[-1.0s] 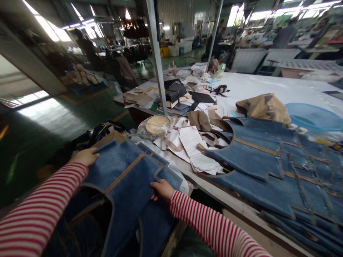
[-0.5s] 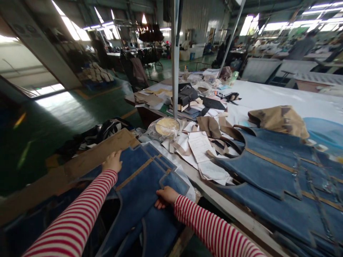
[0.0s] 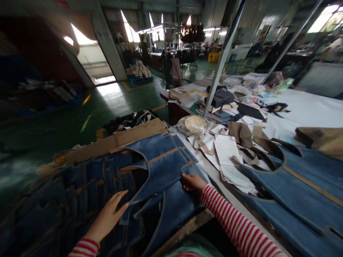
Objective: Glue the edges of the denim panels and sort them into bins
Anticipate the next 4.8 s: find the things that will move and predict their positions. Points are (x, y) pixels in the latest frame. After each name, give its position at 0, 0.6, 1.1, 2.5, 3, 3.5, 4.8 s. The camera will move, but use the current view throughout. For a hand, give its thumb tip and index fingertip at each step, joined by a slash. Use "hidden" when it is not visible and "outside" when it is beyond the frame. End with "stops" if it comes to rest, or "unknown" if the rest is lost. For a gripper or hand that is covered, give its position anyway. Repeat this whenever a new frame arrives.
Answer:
blue denim panel with tan stripe: hidden hidden outside hidden hidden (166, 171) (174, 175)
left hand: (127, 200)/(128, 190) (172, 191)/(172, 179) (182, 189)/(180, 178) unknown

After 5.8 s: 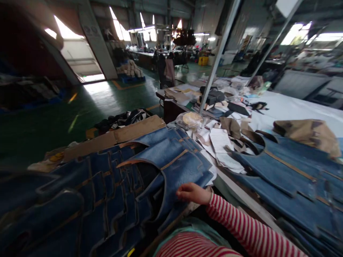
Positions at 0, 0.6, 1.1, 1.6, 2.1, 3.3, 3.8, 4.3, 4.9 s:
blue denim panel with tan stripe: hidden (141, 146) (159, 145) (159, 148) (161, 148) (154, 137) stops
blue denim panel with tan stripe: hidden hidden hidden hidden hidden (13, 254) (109, 193) (152, 165) (167, 167)
right hand: (177, 194)/(177, 198) (166, 173)/(159, 171) (168, 162)/(163, 161) (166, 162)/(160, 164) (165, 163)/(159, 166) (170, 176)/(168, 179) (143, 211)/(139, 190) (179, 188)/(170, 189) (181, 186)/(176, 190)

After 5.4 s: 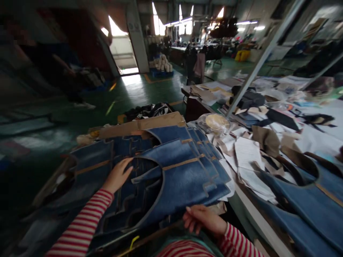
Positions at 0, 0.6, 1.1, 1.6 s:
thin dark strap: hidden outside outside (101, 195)
left hand: (131, 168)/(132, 160) (119, 234)/(120, 213) (120, 209)/(123, 204) (97, 204)/(98, 203)
right hand: (186, 202)/(182, 218) (140, 199)/(146, 197) (145, 198)/(151, 193) (145, 192)/(150, 186)

